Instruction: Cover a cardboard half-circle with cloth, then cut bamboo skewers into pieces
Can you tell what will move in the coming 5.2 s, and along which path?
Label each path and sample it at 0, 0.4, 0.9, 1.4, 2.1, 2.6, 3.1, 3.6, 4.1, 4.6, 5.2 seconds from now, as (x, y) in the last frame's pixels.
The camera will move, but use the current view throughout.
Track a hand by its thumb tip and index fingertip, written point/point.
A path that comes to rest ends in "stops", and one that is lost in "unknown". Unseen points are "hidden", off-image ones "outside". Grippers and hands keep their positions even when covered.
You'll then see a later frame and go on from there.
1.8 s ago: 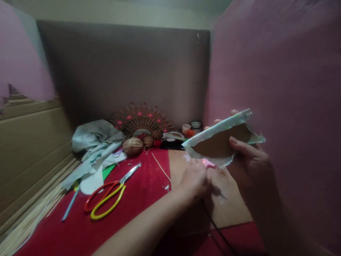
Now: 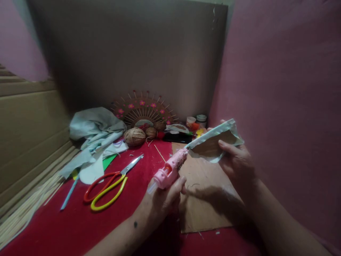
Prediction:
cloth-covered cardboard half-circle: (214, 143) (214, 143) (214, 144) (214, 143) (213, 143) (213, 142) (213, 142) (215, 141) (251, 124) (218, 140) (197, 152)
pink hot glue gun: (170, 171) (171, 171) (173, 174) (178, 175) (184, 176) (191, 180) (193, 178) (194, 176) (227, 176) (234, 178) (234, 178)
left hand: (185, 176)/(184, 192) (184, 177)/(185, 195) (187, 180)/(187, 197) (190, 182)/(188, 197) (192, 183)/(190, 199) (198, 189)/(189, 161) unknown
right hand: (219, 139)/(223, 122) (218, 140)/(223, 121) (219, 140)/(223, 122) (220, 140)/(225, 122) (219, 140)/(224, 122) (218, 140)/(222, 123) (218, 140)/(221, 124) (221, 139)/(226, 122) (258, 122)/(271, 102) (223, 137)/(223, 123) (203, 148)/(206, 132)

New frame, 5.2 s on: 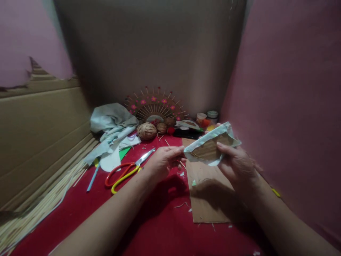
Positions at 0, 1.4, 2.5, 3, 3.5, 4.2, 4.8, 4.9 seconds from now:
left hand: (187, 149)/(189, 155) (183, 157)/(186, 159) (194, 153)/(188, 154) (193, 153)/(189, 156) (196, 155)/(189, 152) (199, 163)/(200, 170) (194, 163)/(194, 172) (196, 164)/(195, 171)
right hand: (217, 142)/(220, 126) (210, 152)/(211, 135) (218, 146)/(221, 125) (219, 146)/(221, 126) (220, 145)/(219, 128) (217, 148)/(221, 129) (215, 149)/(219, 129) (216, 149)/(222, 128)

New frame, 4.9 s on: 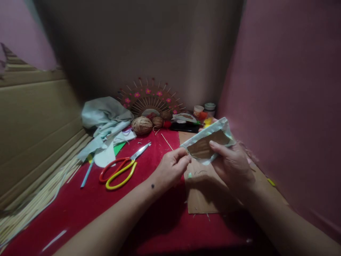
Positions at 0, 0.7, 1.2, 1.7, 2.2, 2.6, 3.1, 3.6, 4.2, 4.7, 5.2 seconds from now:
cloth-covered cardboard half-circle: (207, 144) (206, 144) (203, 147) (203, 148) (202, 150) (202, 145) (197, 146) (192, 165) (190, 170) (253, 109) (275, 128)
left hand: (190, 157)/(190, 164) (173, 139)/(168, 137) (190, 152)/(181, 152) (184, 154)/(181, 152) (186, 150)/(178, 157) (193, 159)/(192, 159) (187, 151)/(184, 155) (177, 160)/(175, 162) (178, 146)/(179, 139) (235, 161)/(225, 161) unknown
right hand: (210, 141)/(217, 119) (209, 141)/(213, 129) (206, 144)/(208, 131) (206, 144)/(207, 132) (204, 145)/(206, 136) (206, 142)/(208, 132) (214, 137)/(207, 128) (206, 150)/(194, 146) (195, 163)/(188, 159) (263, 111)/(263, 101) (292, 124)/(290, 112)

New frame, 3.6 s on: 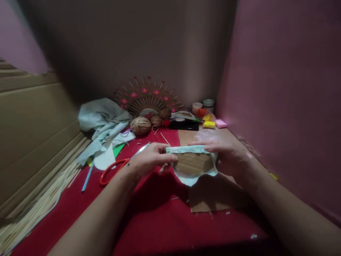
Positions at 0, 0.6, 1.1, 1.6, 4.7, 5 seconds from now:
cloth-covered cardboard half-circle: (192, 164) (190, 169) (252, 103) (275, 122) (210, 138) (210, 137)
pink hot glue gun: (249, 155) (249, 155) (249, 155) hidden hidden (190, 142)
left hand: (177, 159)/(175, 161) (177, 145)/(177, 138) (235, 158)/(226, 157) unknown
right hand: (205, 148)/(193, 144) (195, 162)/(188, 158) (262, 105)/(263, 95) (293, 117)/(290, 105) (214, 136)/(213, 124) (215, 136)/(214, 124)

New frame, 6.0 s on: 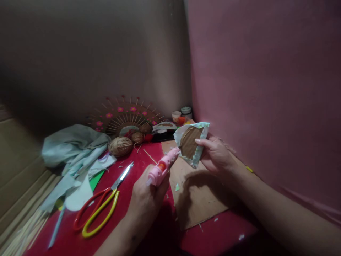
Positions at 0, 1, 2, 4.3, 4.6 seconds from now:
cloth-covered cardboard half-circle: (191, 143) (194, 140) (192, 141) (225, 109) (193, 129)
pink hot glue gun: (164, 167) (169, 170) (167, 168) (221, 155) (219, 157)
left hand: (168, 175)/(171, 162) (172, 178)/(178, 160) (172, 176)/(174, 158) (225, 155)/(222, 149) unknown
right hand: (195, 141)/(194, 128) (198, 138)/(198, 127) (196, 139)/(195, 128) (231, 112)/(248, 83) (198, 125)/(201, 111)

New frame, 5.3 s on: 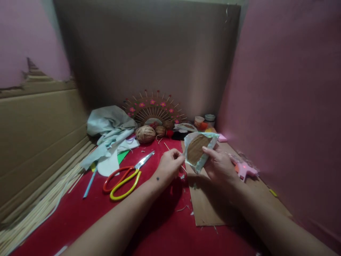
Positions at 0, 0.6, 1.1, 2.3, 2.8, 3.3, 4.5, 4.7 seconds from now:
cloth-covered cardboard half-circle: (199, 150) (199, 152) (200, 152) (196, 155) (200, 157) (198, 157) (193, 164) (195, 167)
left hand: (187, 157)/(183, 161) (189, 161)/(192, 162) (190, 168)/(199, 162) (183, 152)/(182, 155) (187, 157)/(190, 158) (181, 148)/(181, 145) (186, 150)/(185, 156) (187, 153)/(186, 157)
right hand: (202, 146)/(204, 136) (201, 149)/(203, 140) (202, 150)/(206, 144) (199, 154)/(199, 143) (199, 154)/(200, 145) (200, 153)/(201, 145) (194, 160)/(192, 152) (193, 159)/(191, 154)

